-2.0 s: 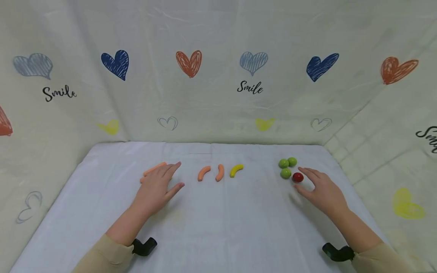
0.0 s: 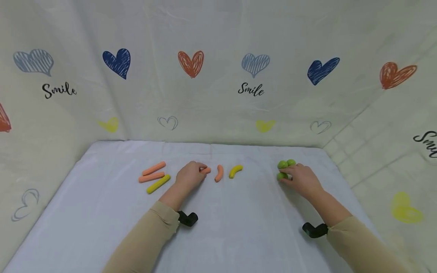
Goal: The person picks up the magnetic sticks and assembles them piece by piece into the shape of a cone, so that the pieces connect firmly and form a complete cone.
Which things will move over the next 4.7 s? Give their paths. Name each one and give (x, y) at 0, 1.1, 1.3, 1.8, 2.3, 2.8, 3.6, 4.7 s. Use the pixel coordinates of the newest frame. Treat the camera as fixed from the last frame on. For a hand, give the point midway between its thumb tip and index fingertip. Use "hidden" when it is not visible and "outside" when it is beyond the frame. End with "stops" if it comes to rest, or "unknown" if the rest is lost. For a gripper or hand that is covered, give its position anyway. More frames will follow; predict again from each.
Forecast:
pink curved magnetic stick: (204, 171) (205, 192) (206, 195) (208, 196) (209, 197) (207, 200) stops
green magnetic ball: (281, 177) (235, 190) (226, 192) (219, 193) stops
left hand: (211, 172) (215, 191) (216, 195) (216, 195) (218, 195) (214, 198) stops
right hand: (287, 178) (240, 192) (231, 194) (223, 195) (223, 195) (221, 195) (239, 175) (239, 174)

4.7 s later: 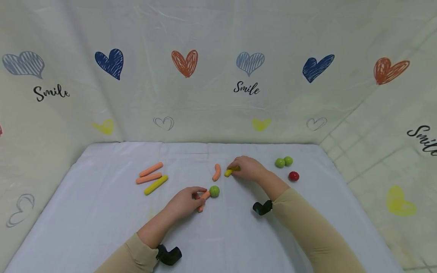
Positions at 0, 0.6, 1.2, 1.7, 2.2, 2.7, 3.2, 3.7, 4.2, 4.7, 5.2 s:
pink curved magnetic stick: (203, 199) (204, 199) (203, 200) (203, 200) (204, 201) (202, 209) (201, 208) (199, 216) (202, 221) stops
yellow curved magnetic stick: (231, 171) (231, 177) (228, 185) (227, 188) (227, 189) (228, 190) (228, 190) (218, 189) (211, 190) stops
green magnetic ball: (214, 191) (214, 191) (214, 191) (215, 191) (214, 192) (215, 192) (215, 190) (206, 195) (200, 198) (200, 199) (202, 204)
left hand: (212, 196) (212, 197) (212, 198) (212, 198) (213, 197) (221, 192) (224, 193) (215, 195) (210, 199) (211, 197) (214, 191)
right hand: (236, 172) (236, 179) (233, 188) (232, 191) (232, 192) (235, 193) (235, 193) (225, 191) (219, 192) (219, 190) (229, 183)

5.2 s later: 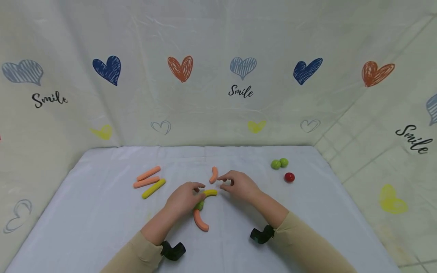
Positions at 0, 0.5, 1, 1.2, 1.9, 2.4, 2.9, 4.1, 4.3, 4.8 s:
green magnetic ball: (275, 164) (275, 164) (275, 164) (275, 164) (274, 164) (268, 166) (249, 177) (220, 192) stops
right hand: (225, 185) (258, 169) (282, 165) (283, 164) (279, 166) (272, 166) (252, 177) (223, 193) (224, 189) (226, 179)

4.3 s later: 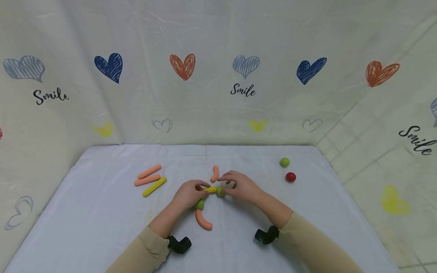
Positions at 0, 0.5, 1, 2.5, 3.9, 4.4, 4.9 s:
pink curved magnetic stick: (216, 174) (216, 174) (215, 175) (231, 176) (235, 195) (235, 193) (236, 191)
right hand: (225, 188) (227, 178) (223, 176) (237, 179) (238, 192) stops

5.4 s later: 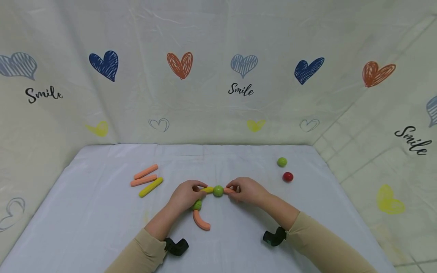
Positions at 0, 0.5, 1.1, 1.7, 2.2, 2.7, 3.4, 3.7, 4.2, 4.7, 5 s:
pink curved magnetic stick: (199, 221) (200, 222) (201, 223) (216, 226) (220, 225) stops
pink curved magnetic stick: (231, 192) (232, 193) (231, 193) (224, 189) (221, 188) (220, 188) (224, 190) stops
yellow curved magnetic stick: (207, 190) (206, 190) (208, 189) (200, 205) stops
green magnetic ball: (197, 206) (197, 206) (197, 207) (202, 214) (205, 216) stops
green magnetic ball: (218, 191) (218, 191) (217, 190) (212, 188) (208, 189) (208, 189) (211, 185) (212, 184) hidden hidden hidden
left hand: (212, 191) (217, 191) (223, 191) (217, 190) (215, 191) (215, 190) (227, 187) (228, 188) (231, 190) stops
right hand: (233, 194) (234, 195) (233, 194) (228, 191) (224, 189) (224, 186) (246, 173) (266, 164) (287, 161) stops

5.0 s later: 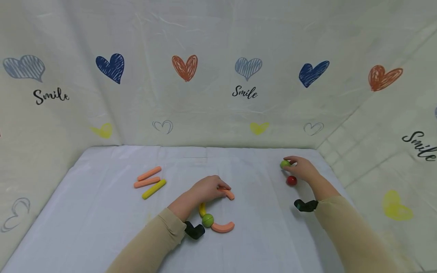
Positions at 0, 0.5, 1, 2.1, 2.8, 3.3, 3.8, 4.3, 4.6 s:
pink curved magnetic stick: (223, 228) (223, 228) (230, 227) (238, 222) (238, 222) (239, 220) (239, 208) stops
pink curved magnetic stick: (228, 193) (228, 193) (225, 191) (219, 190) (219, 190) (218, 189) (213, 184) stops
yellow curved magnetic stick: (203, 209) (203, 209) (204, 211) (208, 217) (209, 218) (209, 217) (211, 212) stops
green magnetic ball: (208, 220) (207, 221) (212, 223) (222, 225) (223, 226) (224, 224) (227, 215) stops
green magnetic ball: (285, 164) (284, 163) (274, 167) (236, 194) (231, 193) (231, 192) (225, 184) stops
left hand: (234, 194) (234, 194) (231, 192) (226, 191) (225, 192) (226, 190) (219, 185) stops
right hand: (290, 164) (289, 163) (279, 168) (241, 195) (237, 195) (239, 191) (242, 194) (246, 201) (246, 204)

